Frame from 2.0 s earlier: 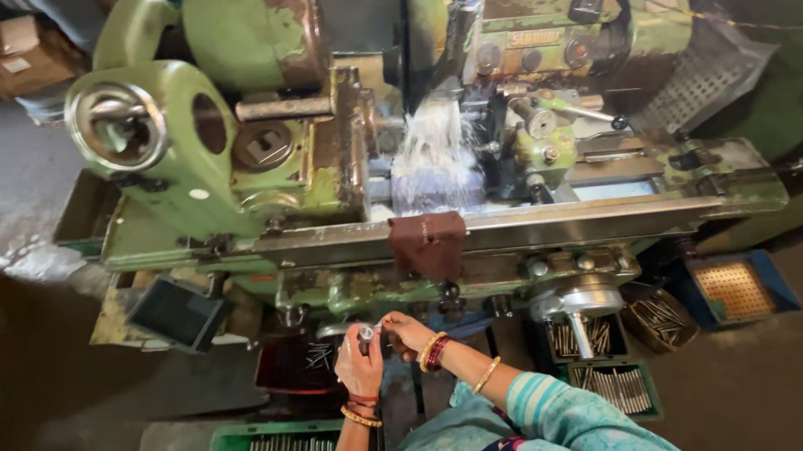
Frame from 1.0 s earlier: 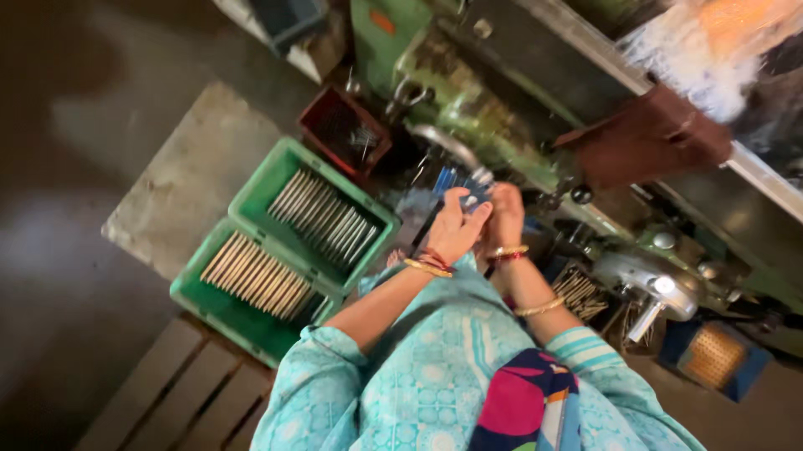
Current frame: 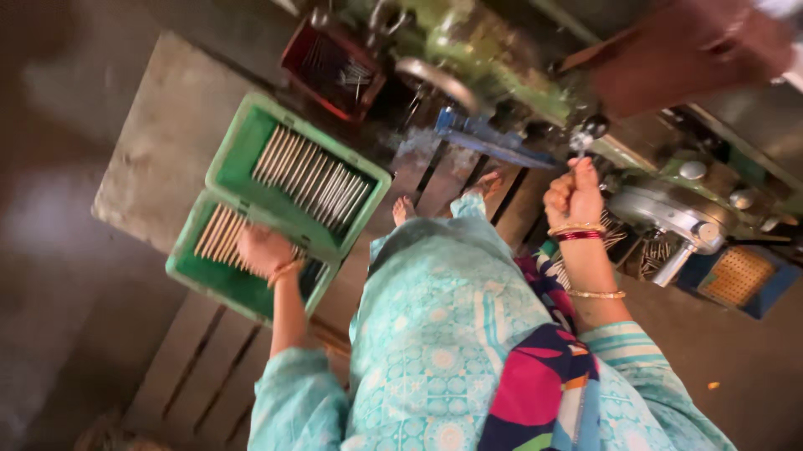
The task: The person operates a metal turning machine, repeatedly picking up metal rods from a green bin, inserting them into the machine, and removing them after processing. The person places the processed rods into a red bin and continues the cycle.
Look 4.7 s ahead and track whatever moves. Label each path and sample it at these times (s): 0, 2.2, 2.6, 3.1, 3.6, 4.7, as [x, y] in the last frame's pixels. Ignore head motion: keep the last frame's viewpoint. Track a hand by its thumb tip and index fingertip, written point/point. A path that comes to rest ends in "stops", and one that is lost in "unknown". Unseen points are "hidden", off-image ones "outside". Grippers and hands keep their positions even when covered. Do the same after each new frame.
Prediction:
steel rod: hidden hidden [378, 109] [496, 164] [496, 161] [754, 45]
metal driving dog clamp: [581, 143] [519, 127] [510, 111] [534, 124] [530, 119] [751, 57]
left hand: [273, 227]/[272, 229] [372, 125]/[370, 118] [403, 98]/[408, 88] [536, 142]/[549, 108] [535, 129]/[538, 113] outside
right hand: [590, 159]/[577, 168] [534, 135]/[524, 144] [527, 120]/[513, 130] [541, 139]/[530, 150] [561, 136]/[550, 146] [769, 134]/[744, 142]

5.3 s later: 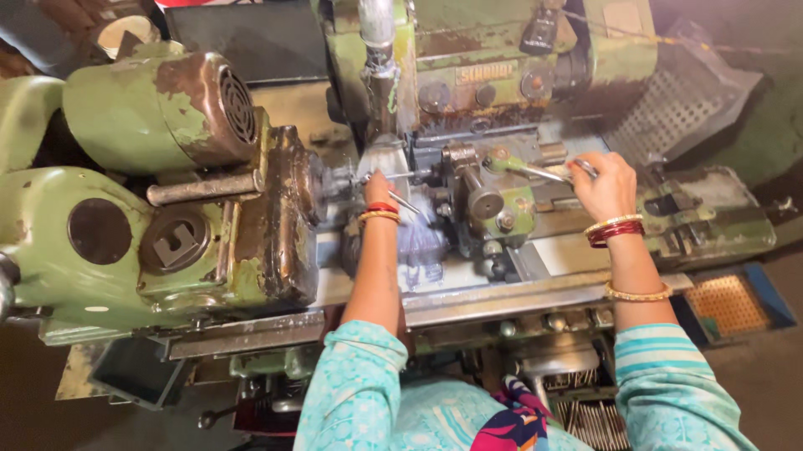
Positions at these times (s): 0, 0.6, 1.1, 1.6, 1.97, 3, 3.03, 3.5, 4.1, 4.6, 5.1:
steel rod: [397, 198] [401, 188] [401, 184] [391, 180] [391, 188] [394, 178] [394, 178] [381, 177] hidden hidden hidden
steel rod: [398, 175] [398, 175] [398, 175] [395, 191] [393, 203] [388, 195] [388, 196] [309, 275] [171, 415] [307, 440] outside
metal driving dog clamp: [369, 179] [370, 174] [370, 173] [362, 174] [362, 185] [358, 183] [358, 183] [353, 181] hidden hidden hidden
metal driving dog clamp: hidden hidden hidden hidden hidden hidden hidden hidden [172, 408] [314, 424] outside
left hand: [378, 160]/[382, 167] [376, 161]/[377, 161] [376, 161]/[377, 161] [369, 158]/[373, 157] [366, 168]/[373, 172] [355, 163]/[368, 164] [357, 162]/[369, 165] [428, 185]/[401, 176] [192, 388]/[175, 402] [319, 426]/[304, 418] outside
right hand: [575, 164]/[580, 163] [572, 181]/[570, 175] [573, 183]/[573, 177] [571, 195]/[572, 192] [583, 179]/[580, 170] [619, 189]/[613, 176] [638, 191]/[632, 179] [604, 298]/[603, 293] [465, 369]/[465, 366] [334, 403]/[335, 410] outside

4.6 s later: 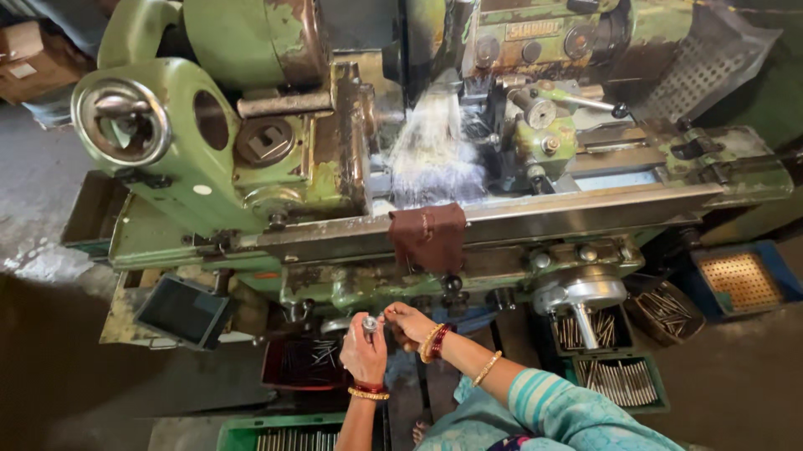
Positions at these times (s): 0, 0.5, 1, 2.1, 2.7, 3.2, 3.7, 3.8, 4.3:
steel rod: [370, 330] [351, 375] [369, 357] hidden hidden hidden hidden hidden hidden
steel rod: hidden hidden hidden hidden hidden hidden outside outside [367, 363]
metal driving dog clamp: [371, 323] [383, 361] [374, 341] [437, 289] [422, 296] [435, 296] [403, 314] [386, 324] [370, 333]
left hand: [380, 320]/[366, 313] [384, 357]/[370, 346] [377, 340]/[362, 342] outside outside outside outside outside/[232, 445] [374, 346]/[362, 318]
right hand: [386, 312]/[387, 318] [387, 347]/[388, 357] [391, 332]/[386, 337] [447, 293]/[447, 301] [434, 297]/[434, 305] [445, 296]/[447, 304] [412, 316]/[416, 322] [395, 327]/[400, 329] [388, 329]/[386, 340]

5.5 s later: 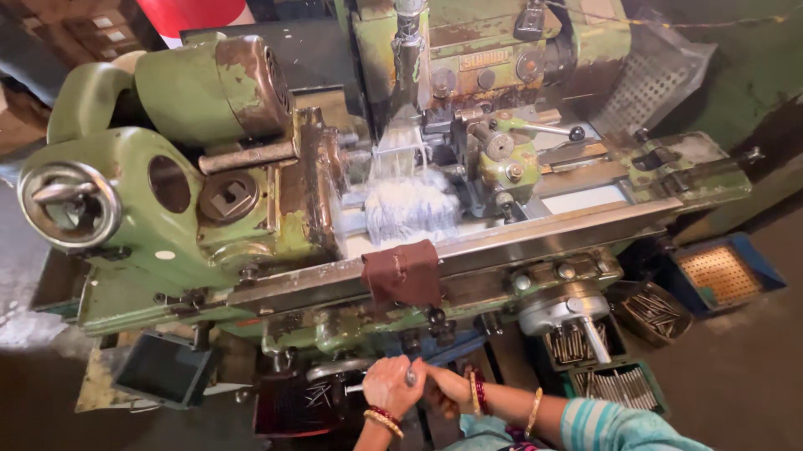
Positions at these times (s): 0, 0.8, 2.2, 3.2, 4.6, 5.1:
steel rod: hidden [415, 147] [415, 147] [414, 172] [410, 163] [409, 166]
steel rod: [374, 385] [412, 153] [415, 157] [411, 160] [408, 146] [410, 149]
metal driving dog clamp: [410, 376] [388, 130] [388, 146] [385, 155] [379, 150] [379, 153]
left hand: [420, 362]/[405, 375] [395, 114]/[400, 126] [390, 138]/[394, 144] [390, 142]/[396, 153] [378, 138]/[381, 139] [374, 145]/[381, 144]
right hand: [421, 362]/[439, 387] [574, 103]/[573, 98] [570, 142]/[566, 134] [572, 136]/[572, 131] [574, 134]/[574, 131] [569, 152]/[568, 138]

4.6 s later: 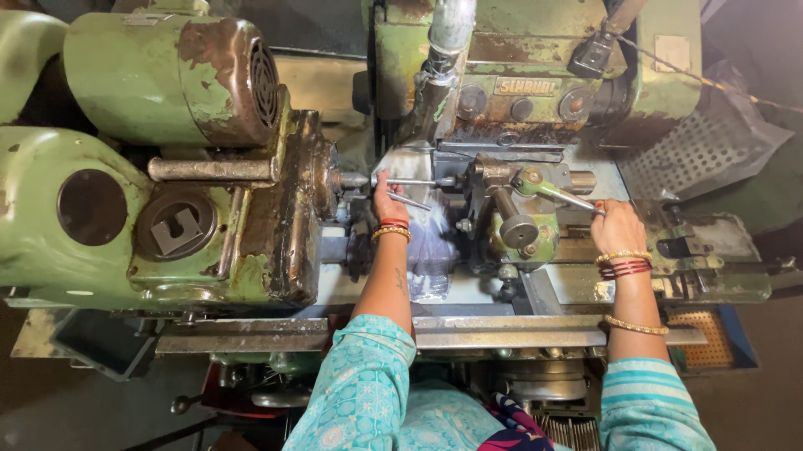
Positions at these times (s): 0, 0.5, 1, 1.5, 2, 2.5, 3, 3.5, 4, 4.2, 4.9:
steel rod: [408, 200] [406, 202] [379, 211] [336, 225] [252, 427] outside outside outside outside hidden hidden
metal driving dog clamp: [376, 192] [374, 192] [362, 201] [344, 214] [253, 415] [296, 447] outside [419, 408] [395, 388] [391, 385] [375, 397]
left hand: [378, 161]/[382, 161] [371, 167]/[380, 165] [435, 212]/[425, 210] [351, 235]/[331, 210] [266, 408]/[246, 407] outside/[286, 442] outside/[279, 441] outside outside outside outside
right hand: [601, 213]/[602, 207] [590, 236]/[594, 218] [730, 322]/[725, 317] [608, 358]/[610, 346] [364, 406]/[367, 406] [318, 424]/[316, 437] outside [423, 400]/[421, 404] [410, 398]/[408, 405] [405, 392]/[402, 399] [391, 403]/[391, 411]

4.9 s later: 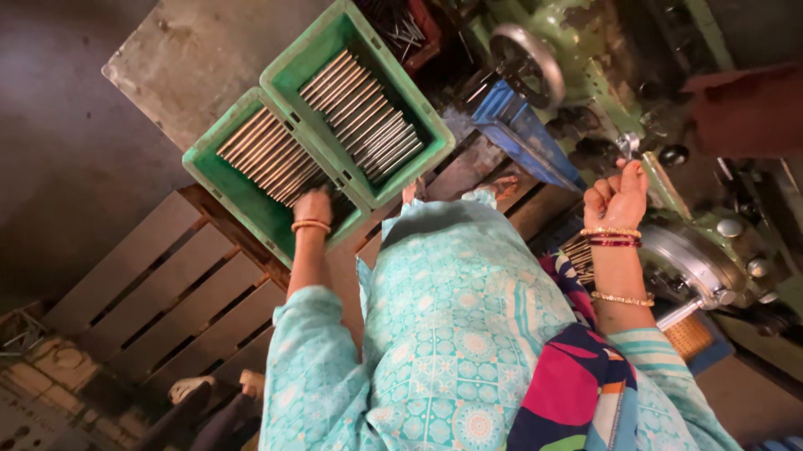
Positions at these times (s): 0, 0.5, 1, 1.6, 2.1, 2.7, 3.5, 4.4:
steel rod: hidden [471, 39] [560, 146] [612, 144] [639, 143] [705, 127] outside outside
metal driving dog clamp: [629, 144] [574, 118] [600, 115] [609, 149] [590, 185] [708, 125] outside outside
left hand: [327, 187]/[323, 185] [478, 42]/[480, 49] [597, 128]/[616, 100] [620, 169]/[635, 147] [646, 196]/[628, 186] [741, 122]/[717, 118] outside outside
right hand: [640, 164]/[625, 168] [584, 138]/[573, 144] [598, 134]/[588, 139] [608, 144]/[588, 160] [582, 176]/[564, 203] [753, 220]/[723, 215] outside outside

